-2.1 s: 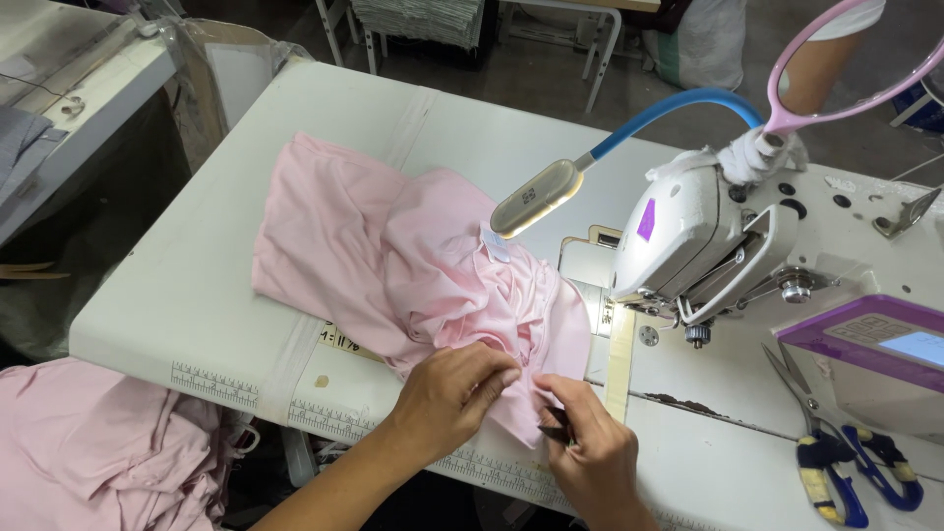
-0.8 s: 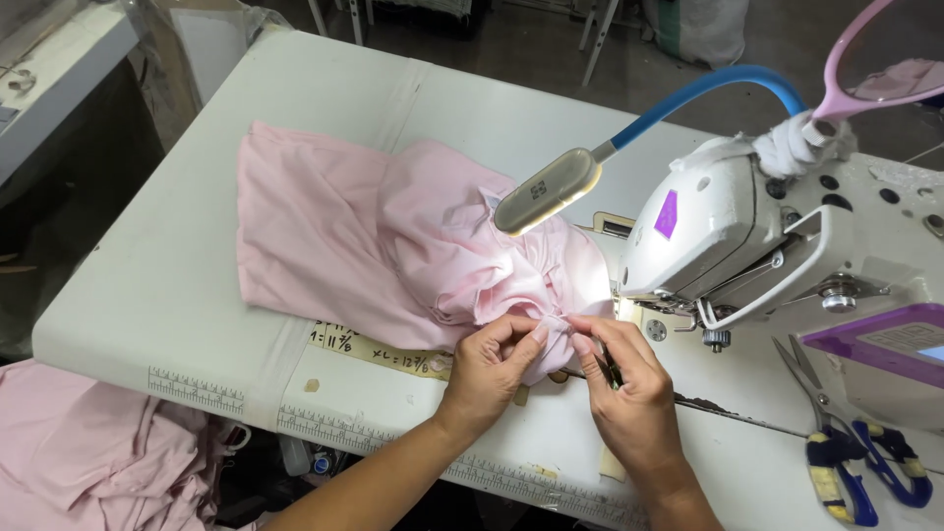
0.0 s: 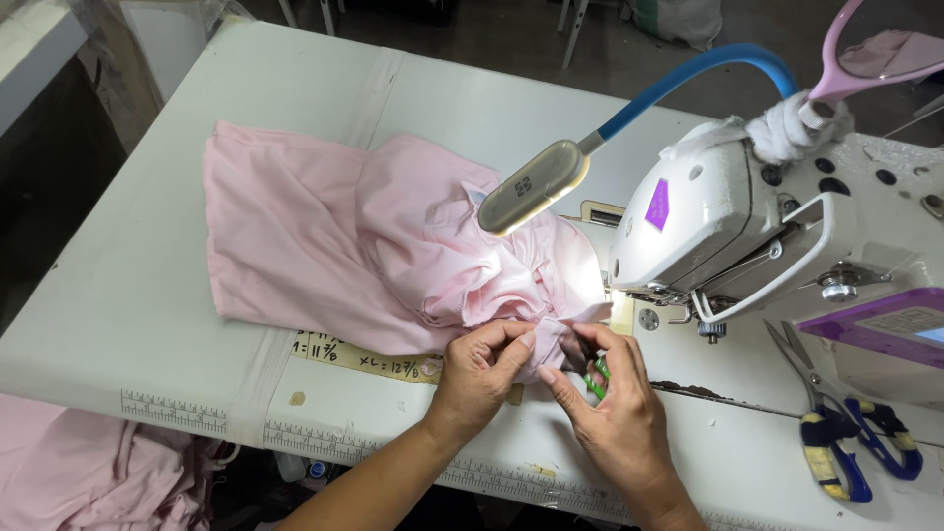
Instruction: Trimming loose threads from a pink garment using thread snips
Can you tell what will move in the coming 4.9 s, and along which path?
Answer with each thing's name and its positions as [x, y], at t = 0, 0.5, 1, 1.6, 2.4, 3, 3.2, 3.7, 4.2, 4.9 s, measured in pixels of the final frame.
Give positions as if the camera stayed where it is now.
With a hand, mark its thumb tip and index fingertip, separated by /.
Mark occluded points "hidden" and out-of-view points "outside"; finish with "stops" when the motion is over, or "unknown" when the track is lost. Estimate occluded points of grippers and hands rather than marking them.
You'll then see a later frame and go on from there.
green and black thread snips: [593, 373] [574, 356] [578, 345] [573, 356] [572, 354] [569, 351] [570, 350] [569, 351] [579, 362] [578, 358]
left hand: [533, 338]/[544, 337] [534, 348]/[540, 319] [528, 358]/[527, 323] [533, 350]/[530, 315] stops
right hand: [547, 377]/[576, 329] [567, 351]/[576, 320] [554, 339]/[567, 306] [560, 352]/[573, 331] [560, 351]/[573, 330] [561, 351]/[573, 328] [561, 350]/[573, 328] [560, 349]/[570, 327] [559, 352]/[572, 326] [555, 359]/[556, 328]

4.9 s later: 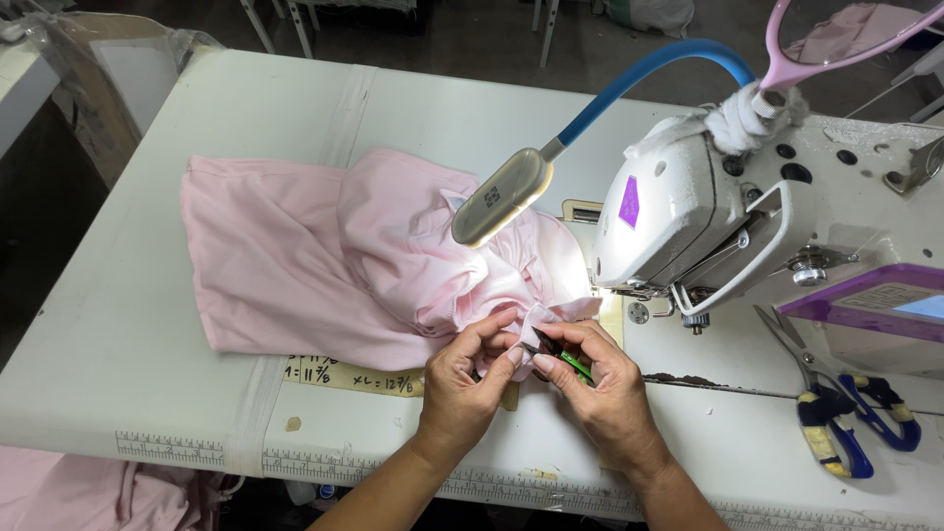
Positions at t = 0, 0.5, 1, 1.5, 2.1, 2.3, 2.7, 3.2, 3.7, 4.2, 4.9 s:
green and black thread snips: [563, 358] [537, 344] [532, 346] [560, 347] [558, 349] [551, 343] [551, 343] [548, 342] [574, 353] [571, 355] [565, 352]
right hand: [541, 361]/[540, 330] [538, 353]/[545, 329] [560, 362]/[540, 338] [552, 345]/[559, 322] [550, 344]/[556, 322] [547, 345]/[555, 324] [548, 344]/[553, 323] [547, 345]/[552, 322] [547, 355]/[552, 328] [550, 349]/[559, 324] [551, 346]/[558, 325]

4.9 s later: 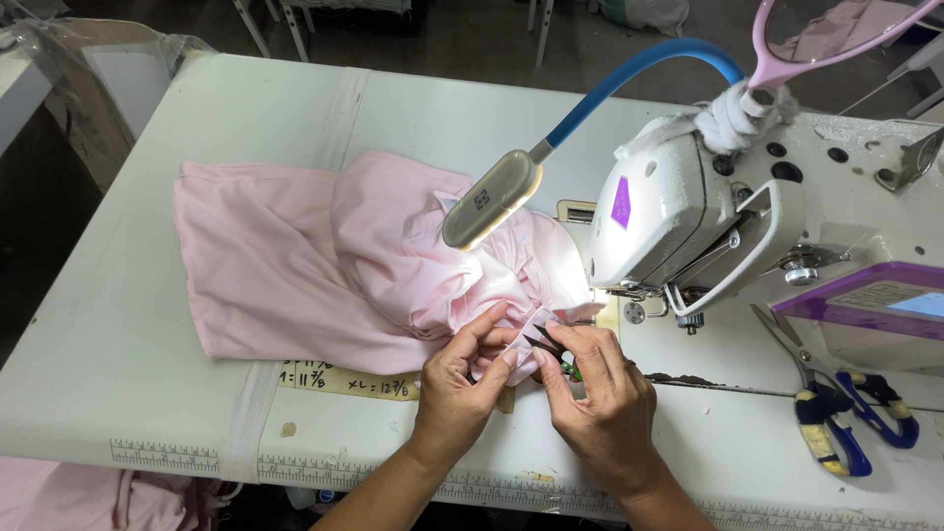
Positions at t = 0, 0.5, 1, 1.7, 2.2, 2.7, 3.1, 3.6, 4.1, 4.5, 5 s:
green and black thread snips: [559, 354] [559, 354] [558, 354] [563, 358] [562, 358] [561, 357] [566, 355] [563, 356] [574, 353] [563, 360] [579, 363]

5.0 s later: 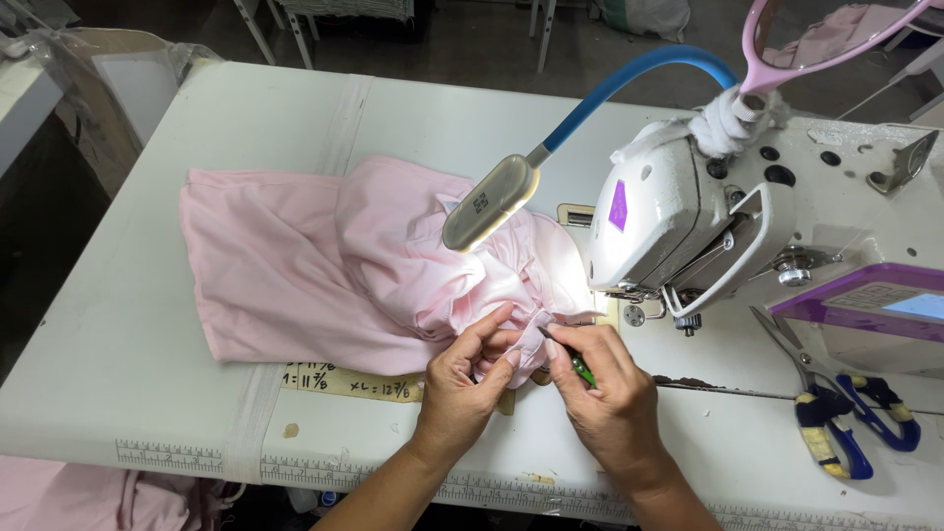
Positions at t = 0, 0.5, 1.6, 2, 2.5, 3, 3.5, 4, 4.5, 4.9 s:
green and black thread snips: [577, 363] [563, 358] [568, 359] [568, 362] [578, 404] [561, 359] [566, 360] [569, 349] [557, 359] [557, 358]
right hand: [553, 348]/[552, 331] [548, 349]/[556, 328] [543, 356]/[551, 330] [543, 365]/[547, 337] [547, 366]/[542, 344] [546, 353]/[554, 332] stops

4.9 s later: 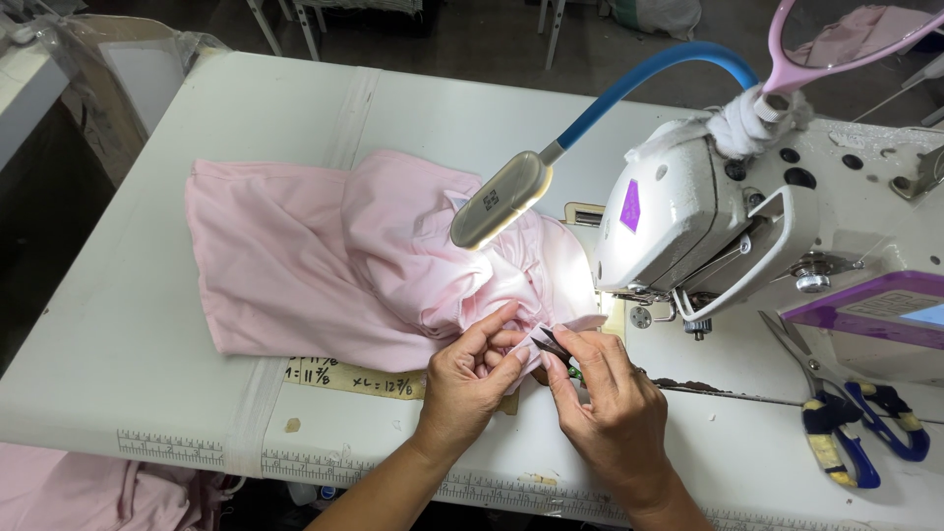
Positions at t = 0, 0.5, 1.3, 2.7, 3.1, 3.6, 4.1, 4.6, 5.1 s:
green and black thread snips: [565, 358] [562, 354] [576, 355] [575, 353] [560, 348] [565, 349] [593, 398] [598, 386] [600, 372]
left hand: [525, 352]/[517, 305] [525, 352]/[516, 306] [525, 352]/[517, 308] [526, 352]/[518, 307] [526, 353]/[521, 309] [528, 355]/[524, 309] [532, 351]/[528, 307] [541, 360]/[536, 315] [535, 364]/[539, 321]
right hand: [553, 352]/[559, 328] [552, 351]/[558, 330] [549, 357]/[552, 332] [548, 356]/[553, 332] [547, 360]/[545, 334] [547, 360]/[549, 331] [580, 407]/[578, 372] [562, 367]/[564, 335] [573, 352]/[566, 356]

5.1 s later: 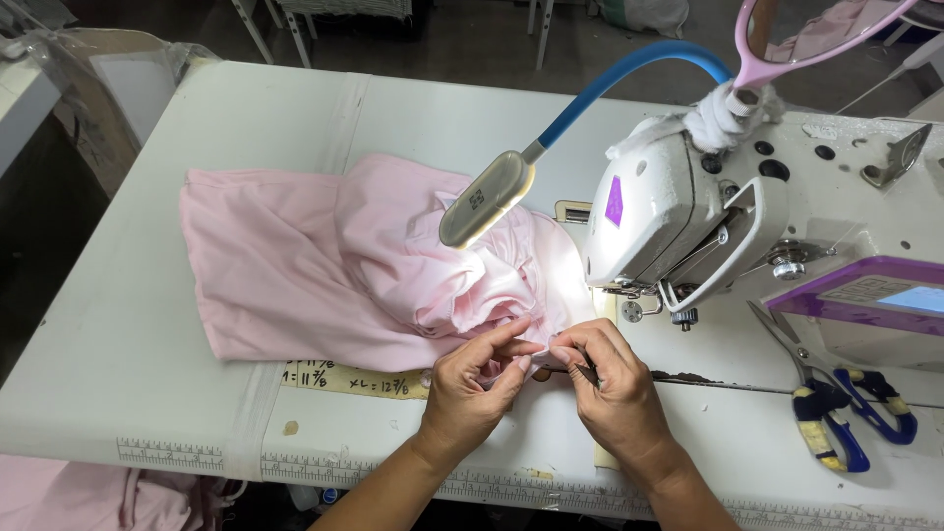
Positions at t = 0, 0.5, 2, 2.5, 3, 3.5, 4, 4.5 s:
pink garment: [386, 267] [387, 267] [402, 273] [399, 272] [396, 275] [414, 268] [387, 277] [376, 274]
green and black thread snips: [588, 369] [592, 368] [608, 393] [593, 367] [601, 367] [599, 396] [565, 445] [558, 375]
left hand: [525, 362]/[528, 319] [534, 363]/[528, 317] [542, 374]/[545, 329] [545, 369]/[540, 375] [545, 383]/[543, 371] [533, 419]/[539, 400] [523, 367]/[524, 335] [495, 354]/[518, 340]
right hand: [562, 349]/[555, 353] [557, 358]/[551, 362] [578, 378]/[566, 339] [565, 352]/[560, 364] [570, 354]/[553, 354] [561, 387]/[560, 372] [530, 424]/[522, 377] [534, 373]/[549, 334]

